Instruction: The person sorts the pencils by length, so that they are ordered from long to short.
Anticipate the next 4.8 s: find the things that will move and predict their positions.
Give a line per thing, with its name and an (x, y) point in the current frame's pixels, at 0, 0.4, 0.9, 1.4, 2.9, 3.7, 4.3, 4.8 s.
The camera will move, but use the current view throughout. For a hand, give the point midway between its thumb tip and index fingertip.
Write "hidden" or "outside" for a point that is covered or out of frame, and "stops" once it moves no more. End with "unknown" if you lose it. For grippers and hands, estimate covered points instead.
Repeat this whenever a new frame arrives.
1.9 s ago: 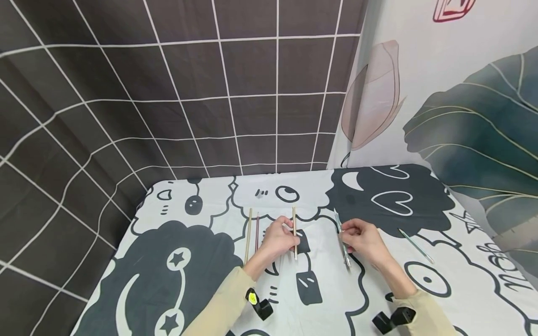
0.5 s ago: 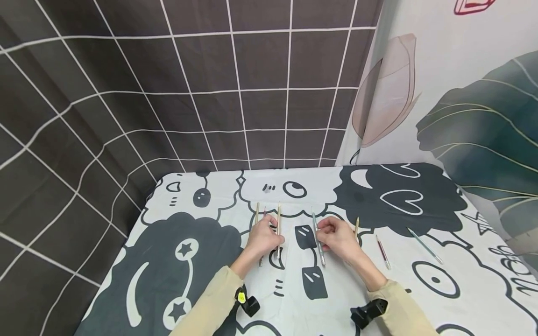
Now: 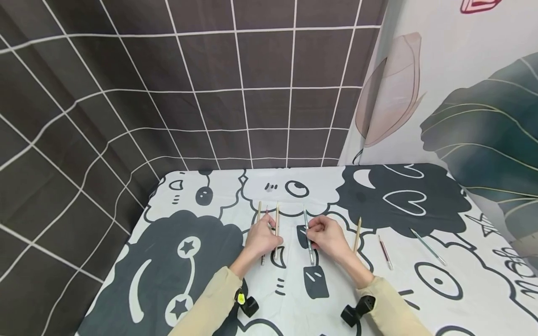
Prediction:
longer teal pencil: (308, 236) (299, 237) (295, 236) (295, 237) (286, 237) stops
right hand: (313, 232) (305, 233) (301, 233) (300, 233) (294, 237) (292, 239) stops

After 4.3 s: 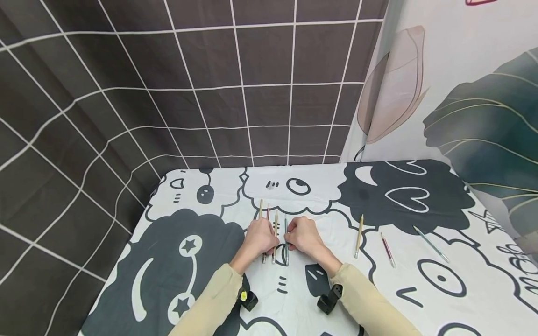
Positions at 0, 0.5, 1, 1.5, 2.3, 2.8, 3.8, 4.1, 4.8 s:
left hand: (277, 243) (276, 242) (276, 242) (282, 239) (298, 237) (307, 235) (326, 234) (332, 231) (342, 231)
right hand: (290, 236) (290, 236) (289, 236) (296, 235) (322, 233) (344, 234) (390, 234) (401, 233) (417, 234)

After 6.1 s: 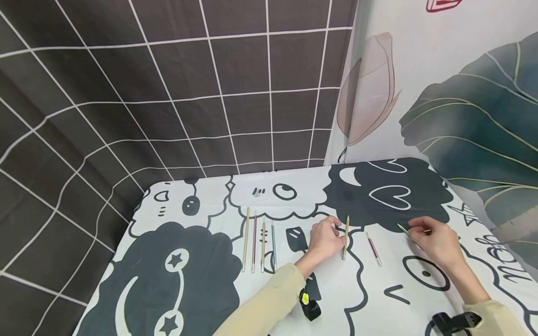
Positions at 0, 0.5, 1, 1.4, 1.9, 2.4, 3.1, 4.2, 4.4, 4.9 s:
short yellow pencil: (346, 237) (346, 237) (348, 236) (347, 234) (346, 231) (348, 231) (346, 232) (340, 232) (339, 232) (333, 230)
shorter teal pencil: (414, 241) (414, 241) (414, 241) (413, 239) (413, 238) (413, 237) (413, 238) (410, 239) (408, 239) (395, 236)
right hand: (418, 231) (422, 231) (423, 233) (420, 233) (417, 234) (416, 236) (418, 237) (414, 235) (411, 235) (398, 232)

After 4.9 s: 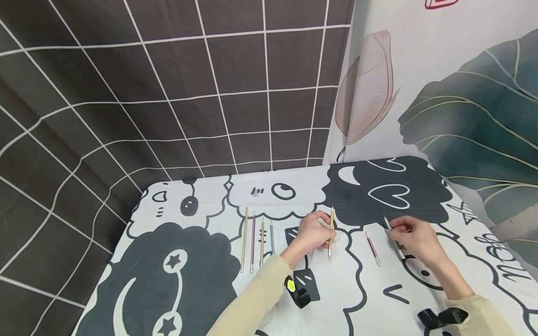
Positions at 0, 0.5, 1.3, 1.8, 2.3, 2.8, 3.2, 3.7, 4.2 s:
short yellow pencil: (330, 232) (325, 232) (310, 233) (302, 233) (294, 234) (290, 237) (286, 238) (284, 240) (283, 242)
shorter teal pencil: (394, 237) (379, 235) (356, 233) (343, 235) (330, 237) (320, 239) (315, 240) (308, 240) (304, 241)
left hand: (336, 232) (330, 231) (314, 231) (305, 231) (297, 233) (294, 235) (291, 238) (288, 240) (287, 242)
right hand: (397, 231) (382, 228) (360, 226) (346, 227) (333, 229) (324, 231) (319, 232) (312, 232) (308, 233)

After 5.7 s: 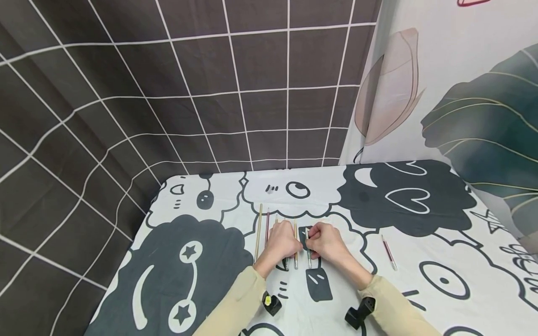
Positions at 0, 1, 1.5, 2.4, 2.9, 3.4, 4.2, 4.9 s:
left hand: (298, 248) (299, 248) (299, 246) (262, 228) (253, 233) stops
right hand: (313, 241) (311, 243) (310, 242) (376, 229) (411, 239) (407, 243) (396, 247) (392, 249)

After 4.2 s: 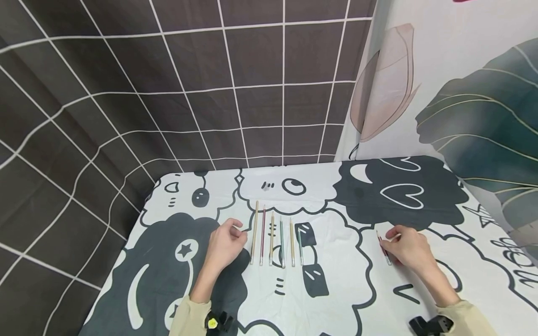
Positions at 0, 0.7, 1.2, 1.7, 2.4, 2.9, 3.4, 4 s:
short red pencil: (383, 247) (384, 249) (377, 248) (361, 246) (331, 245) (315, 247) (312, 247) (310, 249)
right hand: (391, 243) (387, 245) (381, 241) (363, 238) (334, 239) (320, 240) (317, 241) (315, 242)

